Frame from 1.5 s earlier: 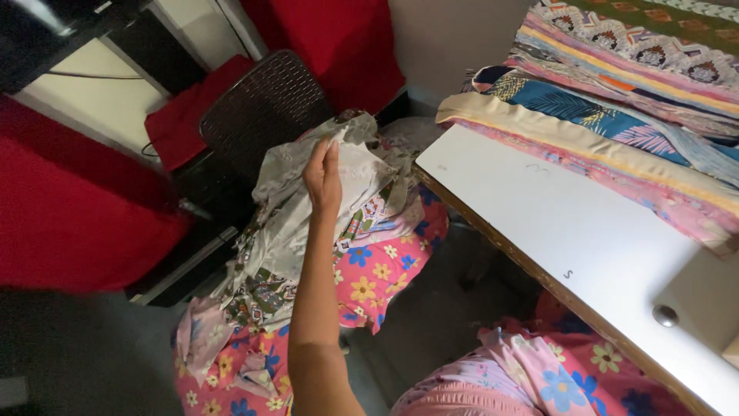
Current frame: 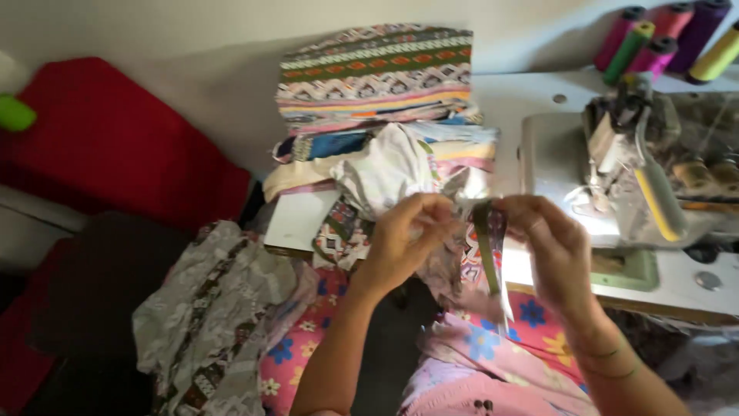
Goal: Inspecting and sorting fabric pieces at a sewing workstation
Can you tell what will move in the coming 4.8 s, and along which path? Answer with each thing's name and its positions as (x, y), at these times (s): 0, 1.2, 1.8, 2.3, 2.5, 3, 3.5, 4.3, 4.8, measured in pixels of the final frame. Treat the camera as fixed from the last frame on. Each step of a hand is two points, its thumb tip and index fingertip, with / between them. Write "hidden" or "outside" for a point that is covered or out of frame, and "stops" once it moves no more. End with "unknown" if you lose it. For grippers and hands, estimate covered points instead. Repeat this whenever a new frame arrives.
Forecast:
white and green patterned garment: (404, 208) (460, 218) (458, 214) (470, 220) (460, 213) (464, 220) (475, 224) (483, 222) (482, 230)
left hand: (458, 230)/(455, 218) (595, 140)/(596, 139) (592, 159)/(599, 149) (596, 168)/(606, 159) (597, 174)/(603, 151) (509, 226)/(549, 193) (603, 225)/(614, 192) (594, 226)/(615, 206) (646, 284)/(646, 277)
right hand: (507, 212)/(499, 202) (605, 264)/(617, 256) (599, 264)/(600, 250) (638, 251)/(645, 229) (609, 262)/(621, 247) (592, 290)/(588, 289) (613, 291)/(615, 290) outside outside

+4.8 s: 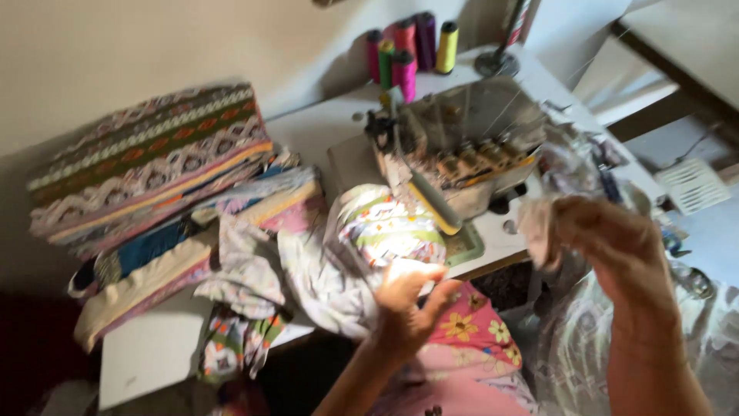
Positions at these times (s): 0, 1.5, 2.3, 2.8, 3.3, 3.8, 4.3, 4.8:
white and green patterned garment: (323, 272) (323, 272) (323, 272) (323, 272) (323, 272) (323, 272) (323, 272) (341, 273)
green and white fabric band: (536, 229) (469, 319) (463, 322) (459, 323) (453, 324) (447, 328) (431, 301) (413, 255)
left hand: (448, 284)/(444, 279) (435, 341)/(442, 333) (446, 335)/(448, 333) (441, 333)/(443, 328) (435, 338)/(433, 333) (432, 335)/(432, 330) (412, 289)/(408, 282) (391, 201)/(398, 193)
right hand: (568, 230)/(556, 244) (506, 330)/(498, 324) (490, 329)/(484, 324) (479, 329)/(477, 321) (481, 329)/(472, 315) (465, 340)/(471, 343) (459, 301)/(457, 301) (426, 237)/(433, 228)

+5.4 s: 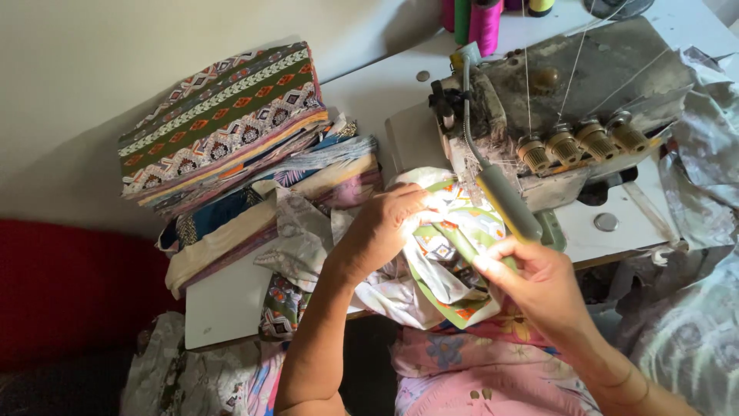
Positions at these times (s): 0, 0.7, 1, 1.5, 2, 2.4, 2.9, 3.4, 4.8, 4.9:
white and green patterned garment: (393, 254) (385, 268) (385, 268) (387, 266) (387, 267) (372, 246) (369, 244) (371, 251) (364, 268) (364, 268)
green and white fabric band: (460, 268) (455, 278) (460, 277) (463, 276) (461, 277) (463, 287) (470, 254) (465, 254) (482, 307) (485, 306)
left hand: (433, 215)/(433, 212) (419, 226)/(435, 221) (415, 212)/(444, 182) (429, 212)/(451, 187) (448, 218)/(446, 199) (433, 220)/(437, 210) (441, 196)/(449, 174) (443, 191)/(445, 173) (464, 363)/(460, 354) (466, 359)/(460, 354)
right hand: (478, 264)/(487, 274) (478, 274)/(473, 260) (487, 263)/(488, 273) (494, 265)/(500, 268) (492, 264)/(501, 272) (496, 271)/(482, 243) (503, 246)/(503, 219) (487, 242)/(502, 232) (480, 352)/(468, 319) (484, 350)/(477, 323)

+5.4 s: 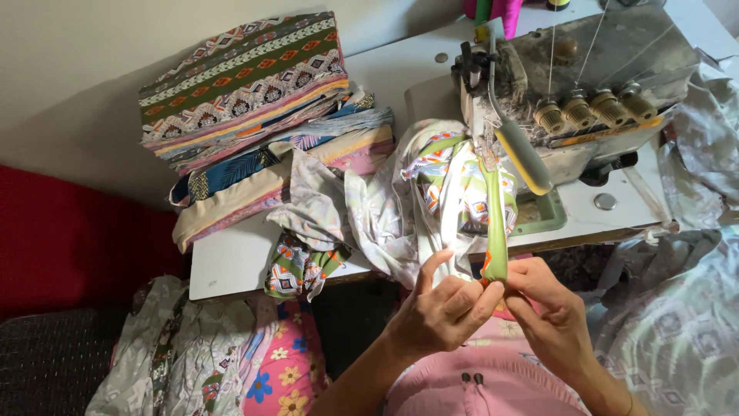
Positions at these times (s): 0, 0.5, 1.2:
left hand: (486, 294)/(499, 286) (456, 276)/(448, 249) (446, 227)/(447, 232)
right hand: (503, 292)/(487, 281) (511, 290)/(506, 277) (518, 295)/(516, 284)

